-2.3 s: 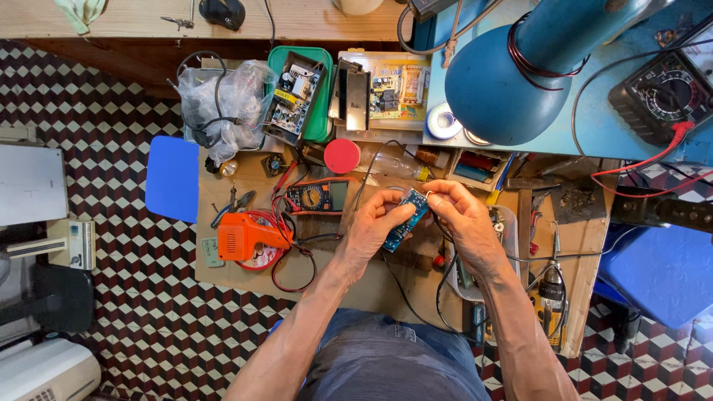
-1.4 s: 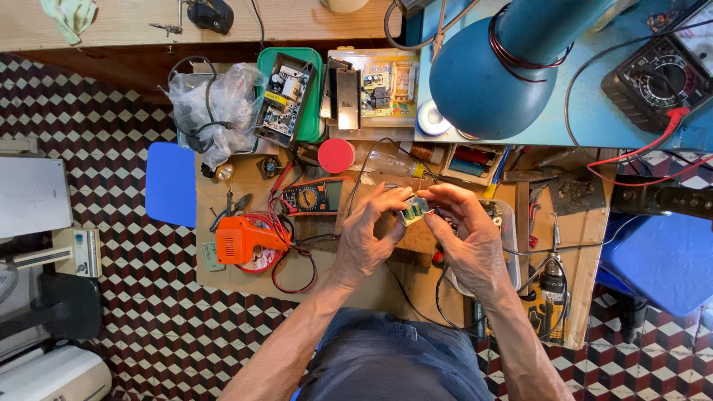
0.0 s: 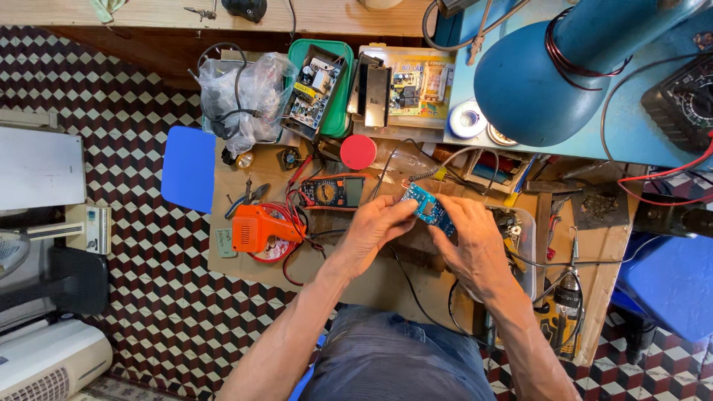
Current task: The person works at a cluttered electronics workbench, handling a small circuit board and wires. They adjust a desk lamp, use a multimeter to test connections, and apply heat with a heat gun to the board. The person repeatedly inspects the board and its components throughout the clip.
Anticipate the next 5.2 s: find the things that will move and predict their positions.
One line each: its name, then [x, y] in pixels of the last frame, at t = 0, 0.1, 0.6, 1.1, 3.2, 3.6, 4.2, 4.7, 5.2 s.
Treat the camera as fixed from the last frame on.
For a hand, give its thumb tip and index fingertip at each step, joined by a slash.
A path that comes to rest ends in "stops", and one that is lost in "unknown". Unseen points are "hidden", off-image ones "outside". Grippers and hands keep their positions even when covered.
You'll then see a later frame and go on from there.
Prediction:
small blue circuit board: [429, 209] [425, 209] [421, 207] [422, 207] hidden [410, 227] [420, 218] [430, 221] [438, 220]
orange soldering gun: hidden hidden hidden outside outside outside outside outside [614, 261]
left hand: [405, 204]/[411, 201] [394, 200]/[405, 203] stops
right hand: [432, 232]/[440, 196] [433, 232]/[436, 195] [428, 230]/[428, 195] [447, 238]/[465, 203] outside outside unknown

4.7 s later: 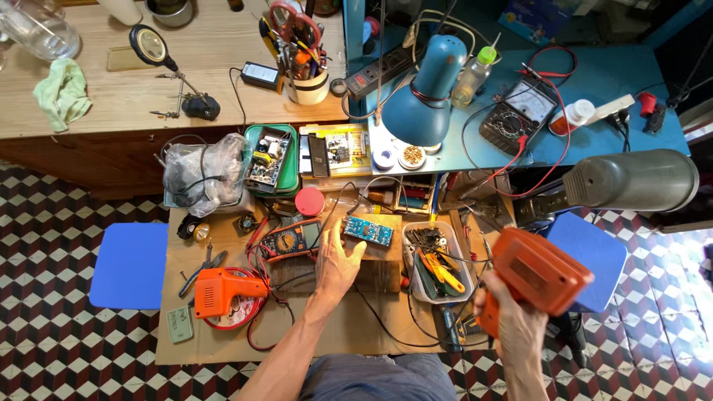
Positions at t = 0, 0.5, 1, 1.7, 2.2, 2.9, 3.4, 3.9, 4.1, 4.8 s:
orange soldering gun: [537, 273] [478, 190] [464, 197] [465, 196] [468, 188] [466, 185] [466, 182] [467, 179] [468, 176] [475, 174]
left hand: [363, 246]/[338, 219] [352, 248]/[340, 220] [356, 239]/[342, 220] [351, 231]/[347, 227] [351, 231]/[347, 229] [354, 219]/[345, 208] [402, 162]/[386, 141] [397, 146]/[394, 140] [404, 143]/[400, 135] [405, 144]/[403, 141]
right hand: [492, 275]/[499, 268] [446, 198]/[448, 196] [444, 215]/[453, 206] [438, 209]/[450, 201] [437, 198]/[441, 197] [436, 197]/[440, 194] [436, 195]/[440, 188] [437, 191]/[439, 185] [437, 189]/[440, 183] [443, 185]/[445, 180]

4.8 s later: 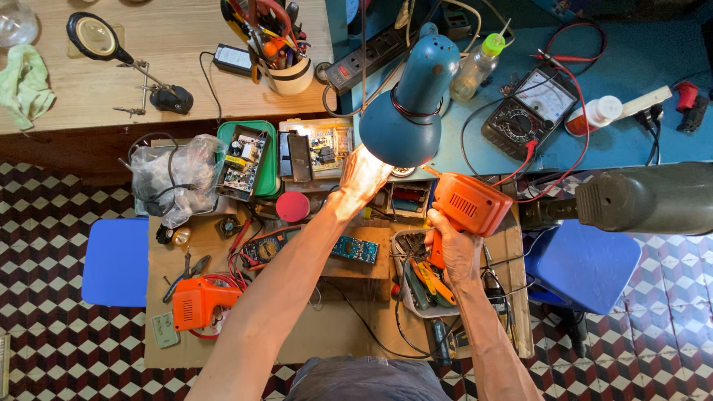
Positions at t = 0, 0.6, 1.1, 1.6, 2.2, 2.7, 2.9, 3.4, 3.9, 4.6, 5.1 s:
orange soldering gun: [469, 205] [465, 202] [465, 201] [467, 199] [468, 201] [461, 202] [460, 203] [459, 203] [461, 205] [459, 261] [437, 287]
left hand: [393, 156]/[390, 150] [392, 154]/[390, 149] [392, 155]/[390, 149] [392, 156]/[390, 149] [392, 156]/[389, 151] [393, 157]/[392, 151] [393, 158]/[393, 151] [393, 157]/[393, 151] [386, 152]/[387, 147] [328, 247]/[326, 242] [343, 251]/[339, 248]
right hand: [432, 213]/[436, 204] [428, 210]/[432, 204] [428, 210]/[431, 205] [430, 206]/[434, 199] [431, 207]/[433, 201] [424, 212]/[430, 208] [424, 211]/[429, 207] [422, 212]/[427, 208] [423, 215]/[430, 208] [415, 270]/[423, 258] [397, 294]/[403, 284]

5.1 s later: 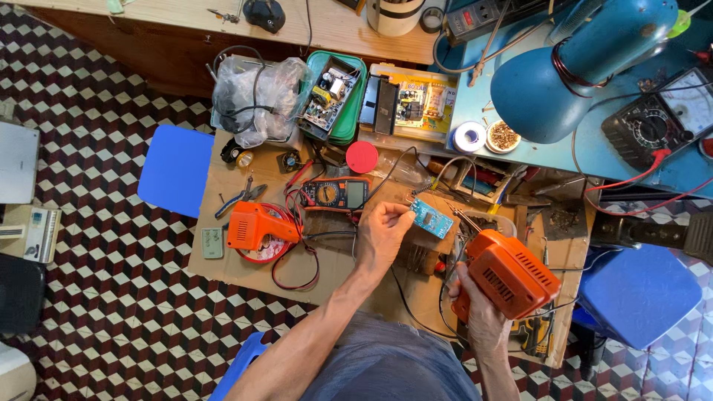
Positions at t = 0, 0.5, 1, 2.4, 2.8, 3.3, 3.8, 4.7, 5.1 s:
orange soldering gun: [509, 274] [538, 304] [509, 283] [487, 278] stops
left hand: [413, 214]/[407, 210] [441, 226]/[428, 203] [403, 215]/[401, 205] [406, 211]/[407, 197] stops
right hand: [464, 270]/[470, 262] [486, 293]/[496, 278] [464, 281]/[469, 275] [445, 281]/[459, 262] [442, 278]/[446, 273] stops

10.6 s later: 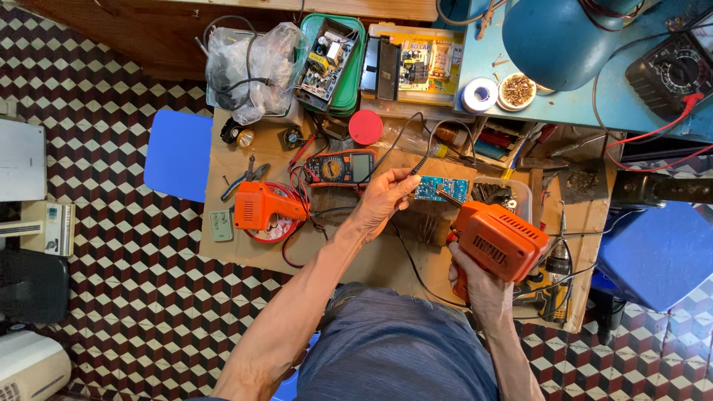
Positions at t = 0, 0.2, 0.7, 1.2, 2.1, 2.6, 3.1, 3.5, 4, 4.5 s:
small blue circuit board: [441, 189] [442, 189] [442, 188] [449, 178] [458, 183] [451, 155] [463, 147] [464, 138] [466, 141] [462, 146]
orange soldering gun: [499, 242] [506, 245] [520, 248] [553, 265] [571, 268] [573, 260] [576, 255] [573, 249] [567, 244] [561, 244]
left hand: [415, 179]/[415, 174] [416, 179]/[416, 174] [422, 177]/[418, 167] [445, 192]/[443, 158] [455, 194]/[454, 169] [434, 130]/[446, 135] [467, 142]/[466, 131] [473, 153]/[464, 111] [472, 151]/[467, 117] [470, 159]/[466, 129]
right hand: [454, 248]/[456, 244] [459, 248]/[460, 244] [472, 249]/[473, 243] [499, 259]/[509, 246] [516, 258]/[522, 241] [518, 251]/[522, 236] [524, 246]/[527, 231] [519, 241]/[512, 237] [514, 237]/[510, 233] [511, 239]/[506, 235]

